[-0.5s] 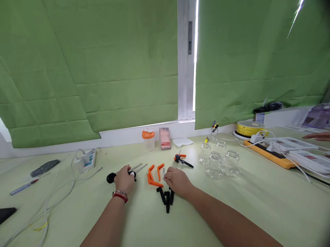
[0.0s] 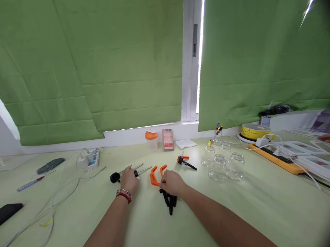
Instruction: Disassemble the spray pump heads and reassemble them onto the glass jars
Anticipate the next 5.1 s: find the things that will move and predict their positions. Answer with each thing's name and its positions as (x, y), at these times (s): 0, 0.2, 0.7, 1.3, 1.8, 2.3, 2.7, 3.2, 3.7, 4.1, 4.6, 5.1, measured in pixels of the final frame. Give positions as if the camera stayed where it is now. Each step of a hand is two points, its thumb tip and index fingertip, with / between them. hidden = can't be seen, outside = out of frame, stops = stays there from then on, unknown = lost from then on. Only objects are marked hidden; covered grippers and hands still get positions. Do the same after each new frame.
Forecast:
black pump cap with metal tube: (136, 174) (135, 172) (149, 172) (159, 177) (162, 180) (165, 182) (170, 190) (166, 188) (154, 177) stops
orange trigger lever: (155, 183) (155, 181) (182, 168) (183, 168) (180, 171) (179, 179) (176, 185) (174, 183) (161, 171) (160, 171) (161, 172) (162, 172)
small metal piston rod: (178, 173) (178, 173) (178, 173) (178, 173) (178, 173) (178, 173) (178, 173) (178, 173) (178, 173) (175, 173) (172, 173) (186, 157)
left hand: (136, 177)/(136, 174) (136, 174)/(136, 171) (151, 173)/(151, 166) (158, 181)/(161, 174) (164, 182)/(165, 176) (170, 186)/(169, 177) (175, 198)/(174, 183) (163, 176)/(170, 180) (153, 168)/(156, 171) (152, 168)/(156, 170) (153, 169)/(156, 172) (155, 169)/(158, 173)
right hand: (162, 184)/(164, 189) (162, 181)/(164, 185) (185, 170)/(187, 176) (186, 171)/(186, 177) (183, 175)/(185, 181) (182, 181)/(184, 185) (179, 187)/(183, 193) (178, 185)/(180, 191) (176, 182)/(174, 183) (176, 184)/(176, 184) (176, 183)/(175, 183) (189, 162)/(186, 162)

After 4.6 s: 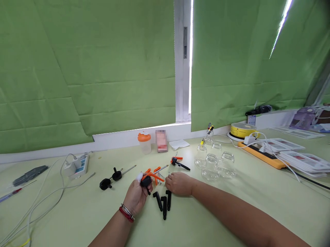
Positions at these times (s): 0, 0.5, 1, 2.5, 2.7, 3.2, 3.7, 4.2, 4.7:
black pump cap with metal tube: (146, 182) (147, 182) (168, 199) (168, 198) (166, 195) (168, 199) (150, 184) (150, 184) (153, 183)
orange trigger lever: (154, 176) (154, 176) (177, 195) (164, 192) (160, 191) (155, 180) (150, 170) (151, 171) (155, 172)
black plastic handle: (169, 200) (169, 200) (169, 200) (169, 200) (169, 200) (169, 200) (169, 200) (175, 189) (170, 187)
small metal piston rod: (163, 177) (177, 161) (176, 177) hidden hidden hidden (161, 184) (161, 183) (164, 186)
left hand: (146, 173)/(149, 176) (147, 172)/(151, 176) (167, 184)/(174, 190) (162, 180)/(169, 192) (158, 178)/(168, 185) (172, 192)/(175, 183) (153, 175)/(153, 174) (153, 174)/(153, 176) (159, 180)/(159, 172)
right hand: (170, 186)/(169, 186) (182, 163)/(179, 164) (172, 170)/(171, 170) (167, 189)/(161, 192) (166, 207)/(159, 195) (168, 201)/(163, 203) (170, 180)/(173, 183) (179, 193)/(178, 190) (171, 190)/(169, 191)

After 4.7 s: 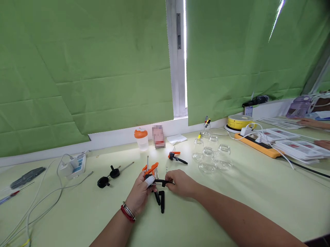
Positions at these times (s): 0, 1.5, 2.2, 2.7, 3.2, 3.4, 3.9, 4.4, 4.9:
black pump cap with metal tube: (150, 179) (150, 181) (153, 172) (151, 172) (152, 172) (154, 174) (150, 180) (159, 196) (163, 203)
orange trigger lever: (152, 168) (154, 170) hidden hidden hidden hidden (145, 187) (146, 208) (149, 214)
black plastic handle: (167, 182) (161, 187) (164, 189) (163, 191) (163, 193) (163, 193) hidden hidden hidden
left hand: (155, 176)/(156, 168) (159, 186)/(152, 168) (166, 198)/(151, 163) (168, 201)/(154, 164) (169, 200)/(158, 165) (168, 199)/(158, 166) (159, 189)/(152, 168) (154, 182)/(162, 182) (160, 188)/(165, 190)
right hand: (169, 185)/(167, 185) (165, 188)/(156, 186) (160, 185)/(158, 181) (160, 186)/(158, 183) (159, 187)/(157, 184) (160, 187)/(155, 183) (170, 168)/(169, 167) (170, 175)/(168, 178) (172, 179)/(171, 179)

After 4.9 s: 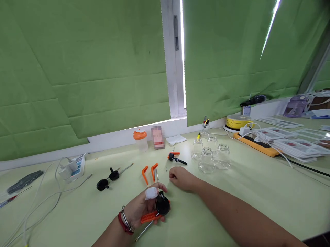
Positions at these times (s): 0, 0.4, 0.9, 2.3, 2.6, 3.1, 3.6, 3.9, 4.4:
black pump cap with metal tube: (163, 205) (163, 207) (165, 215) stops
left hand: (160, 190)/(165, 191) (160, 191)/(168, 192) (164, 201)/(171, 198) (163, 198)/(169, 202) (163, 197)/(168, 202) (162, 196)/(168, 203) (161, 196)/(168, 204) (161, 194)/(168, 205) (161, 193)/(168, 207)
right hand: (172, 180)/(171, 180) (165, 193)/(162, 190) (167, 214)/(163, 204) (169, 222)/(167, 202) (168, 221)/(167, 202) stops

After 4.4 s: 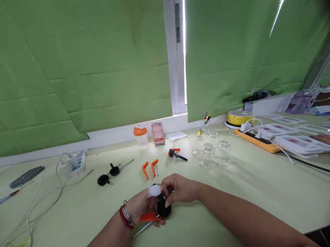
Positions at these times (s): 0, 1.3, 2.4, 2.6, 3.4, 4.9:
black pump cap with metal tube: (164, 208) (162, 206) (138, 168) (140, 167) (153, 181) (175, 153)
orange trigger lever: (150, 216) (148, 216) (146, 172) (149, 171) (163, 179) (180, 150)
black plastic handle: hidden (155, 193) (131, 164) (133, 165) (158, 208) (182, 156)
left hand: (161, 188)/(168, 202) (153, 182)/(168, 197) (136, 166)/(137, 163) (137, 165)/(138, 164) (155, 177)/(159, 174) (124, 169)/(121, 163)
right hand: (168, 213)/(167, 197) (164, 200)/(162, 190) (170, 179)/(169, 179) (165, 173)/(166, 181) (168, 171)/(166, 175) (189, 159)/(184, 159)

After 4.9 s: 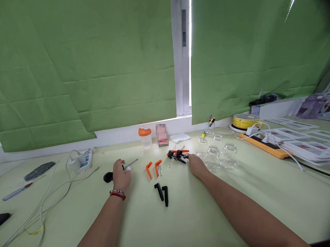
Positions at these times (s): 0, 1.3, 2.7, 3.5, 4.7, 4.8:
black plastic handle: (185, 157) (191, 161) stops
black pump cap with metal tube: (123, 167) (130, 171) (155, 170) (158, 173) (157, 180) (153, 176)
orange trigger lever: (157, 166) (157, 163) (177, 156) (167, 172) (162, 173) (158, 170)
left hand: (129, 167)/(126, 161) (132, 172)/(133, 169) (150, 186)/(163, 172) (155, 183)/(168, 174) (155, 170)/(162, 170) (151, 167)/(156, 166)
right hand: (192, 161)/(188, 160) (157, 173)/(156, 172) (179, 154)/(178, 157) (171, 168)/(166, 169) (167, 175)/(164, 172) (168, 173)/(164, 169)

